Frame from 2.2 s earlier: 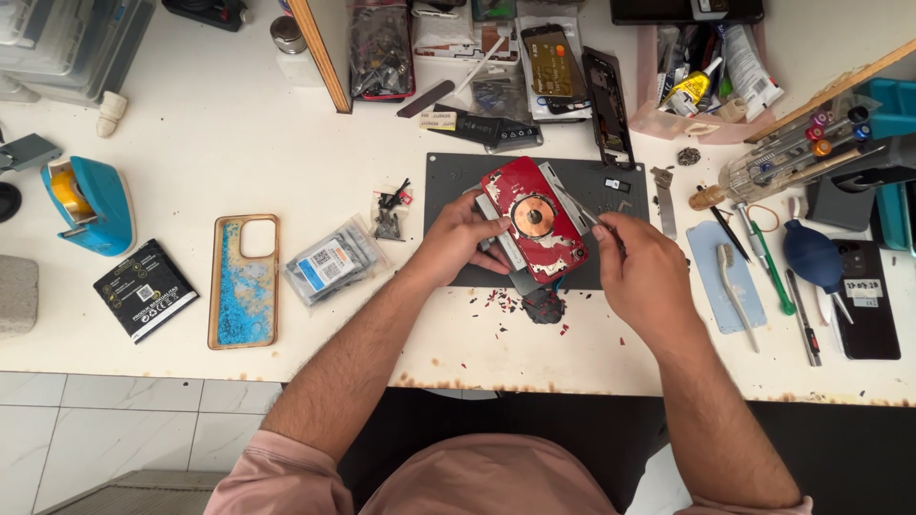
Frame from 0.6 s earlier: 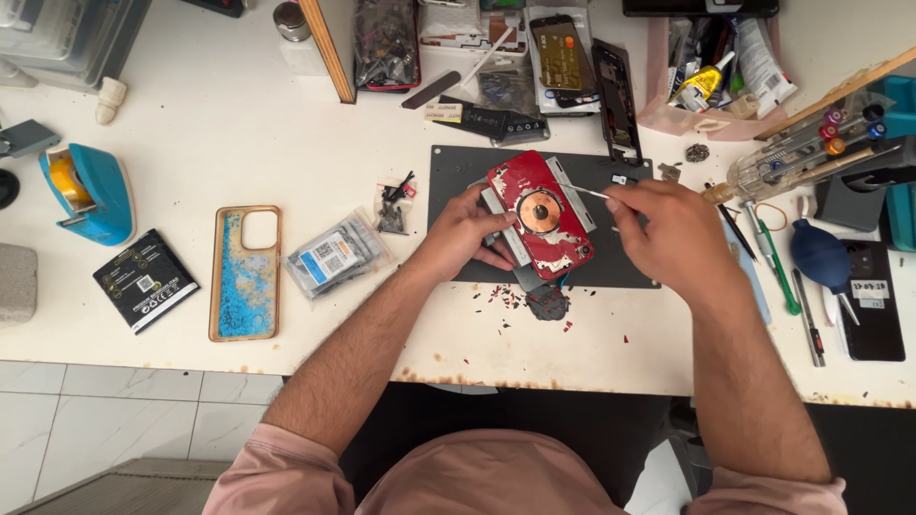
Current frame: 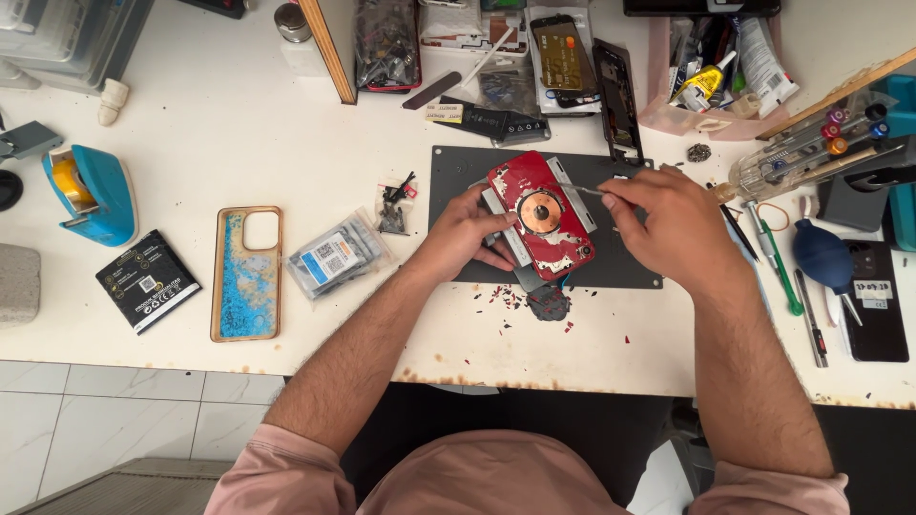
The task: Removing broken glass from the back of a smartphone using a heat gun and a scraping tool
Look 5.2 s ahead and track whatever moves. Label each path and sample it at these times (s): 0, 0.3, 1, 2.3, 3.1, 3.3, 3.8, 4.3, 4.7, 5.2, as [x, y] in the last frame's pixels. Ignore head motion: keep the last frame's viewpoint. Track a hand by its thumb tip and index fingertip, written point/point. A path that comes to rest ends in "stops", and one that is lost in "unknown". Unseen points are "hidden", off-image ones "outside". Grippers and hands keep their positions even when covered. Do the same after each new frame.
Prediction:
thin metal scraping tool: [591, 190] [595, 213] [561, 195] [562, 192] [555, 177] [561, 184] [543, 189] [593, 220] [587, 267] [598, 226]
left hand: [517, 217]/[516, 194] [518, 217]/[515, 193] [498, 211]/[515, 191] [503, 213]/[516, 194] [503, 215]/[517, 196] [504, 215]/[517, 193] [504, 216]/[515, 195] [509, 220]/[517, 194] stops
right hand: [608, 199]/[598, 188] [611, 219]/[600, 210] [554, 202]/[550, 188] [559, 199]/[553, 182] [565, 193]/[562, 180] [565, 196]/[564, 182] [556, 201]/[552, 185] [591, 244]/[583, 233] [588, 300]/[584, 291] [608, 239]/[594, 217]

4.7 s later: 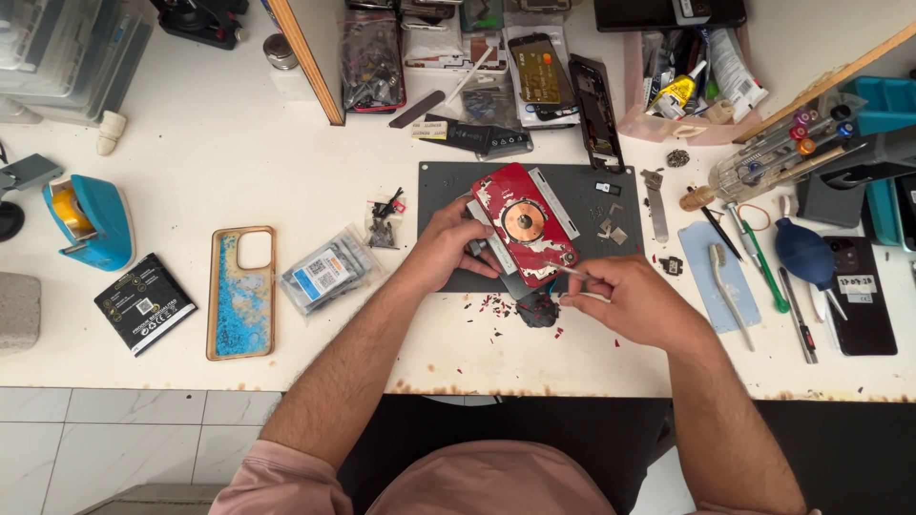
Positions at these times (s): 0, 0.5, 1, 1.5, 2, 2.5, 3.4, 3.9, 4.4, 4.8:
thin metal scraping tool: [571, 272] [578, 232] [555, 205] [549, 195] stops
right hand: [574, 304]/[569, 296] [589, 243]/[574, 224] [579, 238]/[566, 217] [579, 227]/[566, 204] [569, 234]/[556, 213] [572, 235]/[555, 214] [573, 228]/[554, 208] stops

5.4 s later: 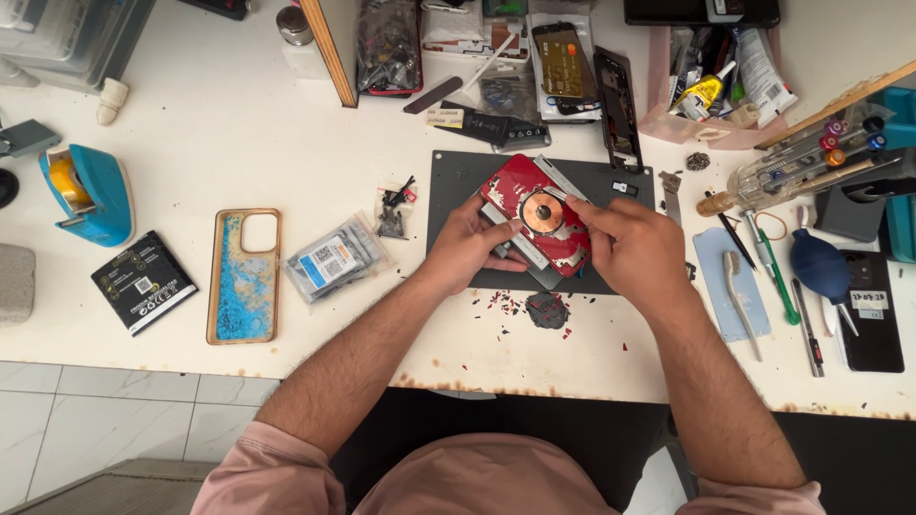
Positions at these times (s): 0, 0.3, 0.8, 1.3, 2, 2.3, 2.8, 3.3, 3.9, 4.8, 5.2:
thin metal scraping tool: [561, 197] [561, 195] [574, 203] [575, 298] [584, 211] [562, 198] [566, 198] [563, 196] [560, 194] [559, 191] [572, 199]
left hand: [521, 223]/[514, 204] [518, 228]/[502, 201] [509, 207]/[516, 207] [509, 211]/[511, 212] [487, 207]/[461, 227] [496, 208]/[489, 237] [530, 233]/[514, 247] [535, 242]/[526, 247] [535, 242]/[527, 247] [518, 233]/[519, 245] [539, 240]/[530, 251]
right hand: [594, 217]/[572, 204] [587, 215]/[570, 200] [601, 226]/[587, 209] [598, 314]/[578, 302] [604, 232]/[592, 214] [584, 215]/[574, 203] [592, 213]/[581, 198] [593, 210]/[577, 200] [594, 210]/[572, 200] [578, 206]/[568, 195] [595, 216]/[584, 203]

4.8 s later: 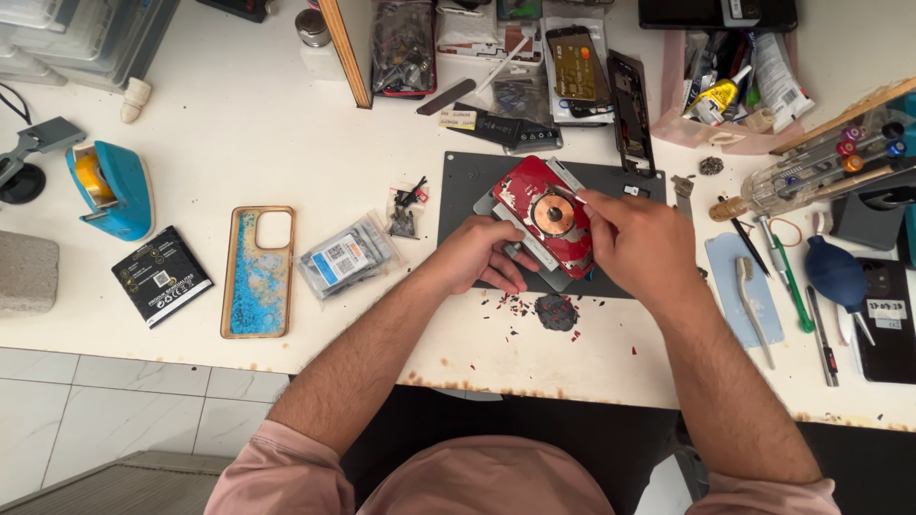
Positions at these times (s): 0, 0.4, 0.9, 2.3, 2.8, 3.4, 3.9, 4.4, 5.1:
thin metal scraping tool: [571, 193] [584, 202] [577, 200] [578, 201] [577, 203] [579, 198] [578, 193] [644, 170] [609, 195]
left hand: [529, 234]/[530, 246] [550, 241]/[541, 252] stops
right hand: [590, 208]/[580, 197] [607, 219]/[596, 206] [604, 229]/[584, 210] [600, 242]/[584, 211] [595, 248]/[580, 209] [607, 235]/[586, 204] [607, 224]/[587, 203] [664, 196]/[662, 172] [628, 215]/[621, 191]

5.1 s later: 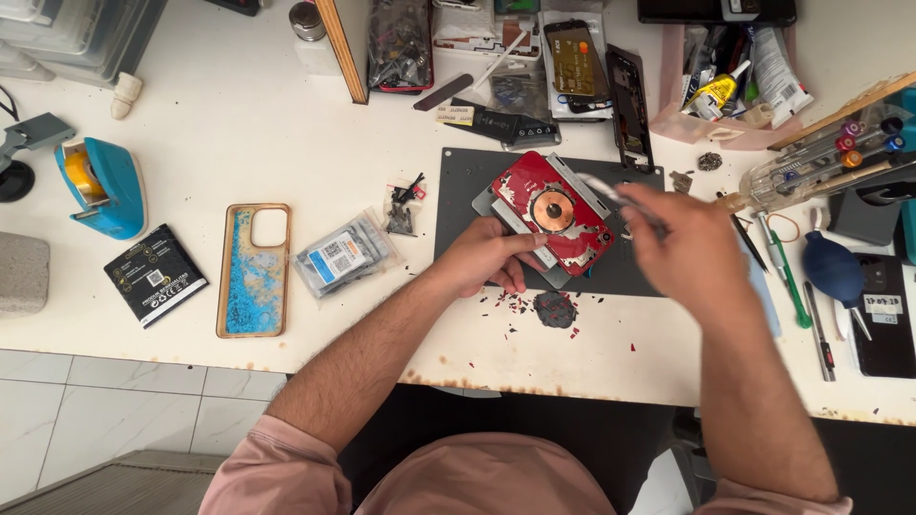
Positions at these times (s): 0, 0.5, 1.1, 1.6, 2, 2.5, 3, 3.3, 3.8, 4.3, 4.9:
thin metal scraping tool: [608, 192] [581, 197] [579, 195] [576, 192] [585, 195] [578, 194] [579, 194] [574, 194] [570, 199] [578, 196] [628, 201]
left hand: [545, 238]/[545, 248] [548, 240]/[537, 249] [546, 240]/[536, 249] [548, 239]/[538, 250] [546, 240]/[538, 250] [546, 240]/[538, 248] [546, 241]/[537, 250] [546, 242]/[537, 249] [547, 241]/[537, 248] [547, 241]/[537, 250] [532, 207]/[525, 230]
right hand: [628, 212]/[621, 188] [606, 213]/[598, 199] [603, 227]/[588, 208] [600, 214]/[589, 197] [610, 210]/[600, 196] [605, 213]/[596, 198] [602, 214]/[592, 201] [604, 227]/[583, 206] [596, 219]/[585, 209] [604, 214]/[592, 198] [622, 213]/[627, 207]

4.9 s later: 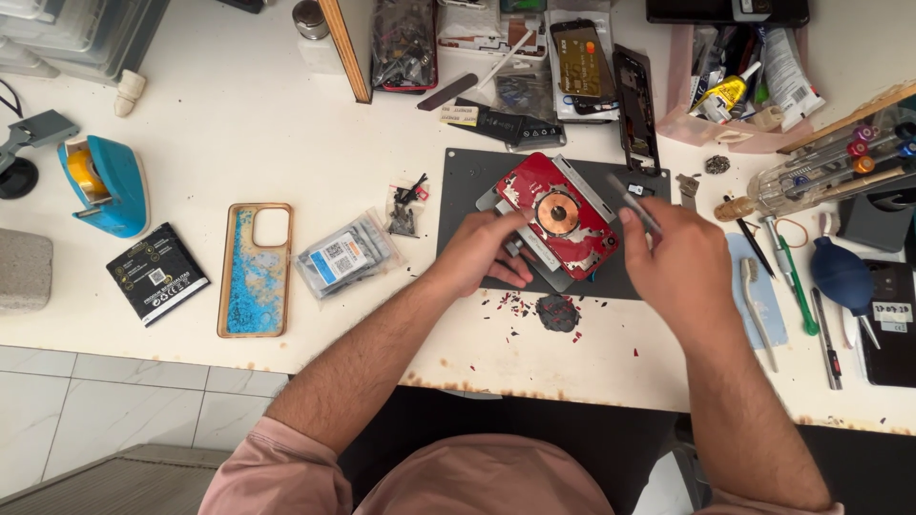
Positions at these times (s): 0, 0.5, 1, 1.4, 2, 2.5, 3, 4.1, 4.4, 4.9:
thin metal scraping tool: [634, 205] [613, 183] [602, 164] [604, 152] [560, 213] [558, 210] [557, 207] [558, 205] [560, 205] [566, 206]
left hand: [536, 209]/[529, 233] [524, 211]/[525, 228] [541, 236]/[533, 249] [533, 246]/[530, 258] [538, 252]/[536, 264] stops
right hand: [628, 216]/[634, 210] [605, 198]/[604, 206] [591, 177]/[592, 175] [618, 172]/[610, 164] [580, 244]/[572, 226] [585, 247]/[570, 224] [586, 245]/[570, 218] [594, 233]/[571, 215] [591, 233]/[572, 216] [588, 222]/[576, 208]

